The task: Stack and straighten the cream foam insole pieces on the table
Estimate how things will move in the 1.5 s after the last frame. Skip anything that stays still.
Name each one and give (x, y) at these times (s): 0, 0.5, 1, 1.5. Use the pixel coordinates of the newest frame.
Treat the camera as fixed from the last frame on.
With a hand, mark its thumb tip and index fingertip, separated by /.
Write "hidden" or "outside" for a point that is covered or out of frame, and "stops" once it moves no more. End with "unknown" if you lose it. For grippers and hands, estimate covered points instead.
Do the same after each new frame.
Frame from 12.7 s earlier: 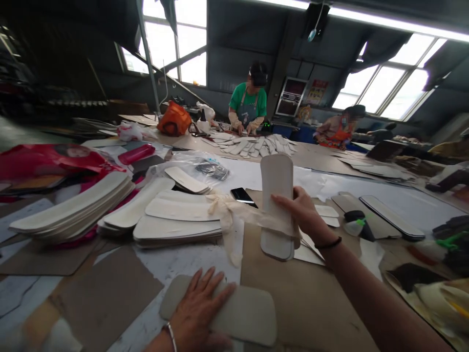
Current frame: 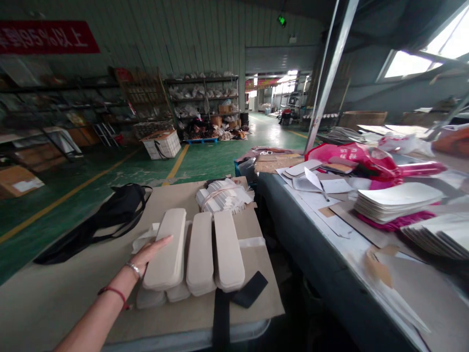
stack of short cream insole pieces: (166, 249) (175, 248) stops

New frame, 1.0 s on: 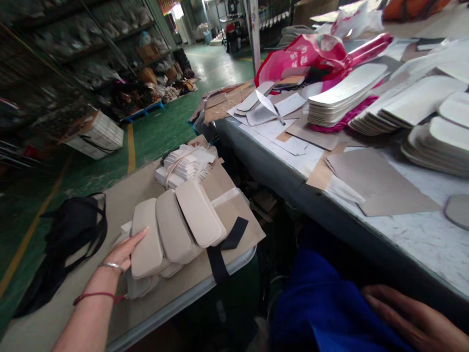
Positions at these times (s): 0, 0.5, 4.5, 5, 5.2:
left hand: (150, 232)/(151, 233) (148, 233)/(149, 235) (195, 282)/(190, 268) (306, 248)/(303, 259) (379, 244)/(377, 255)

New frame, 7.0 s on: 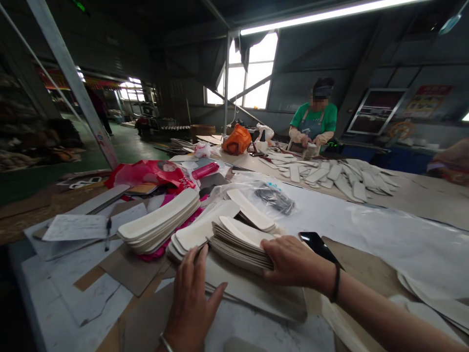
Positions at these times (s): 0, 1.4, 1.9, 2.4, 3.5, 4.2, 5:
thick stack of long cream insole pieces: (245, 246) outside outside outside outside outside outside
thin stack of cream insole pieces: hidden (249, 256) (241, 244) (238, 236) (247, 241) stops
left hand: (218, 275)/(206, 246) outside unknown
right hand: (268, 273)/(268, 260) outside (260, 255)/(258, 249) (266, 263)/(264, 262) outside outside outside

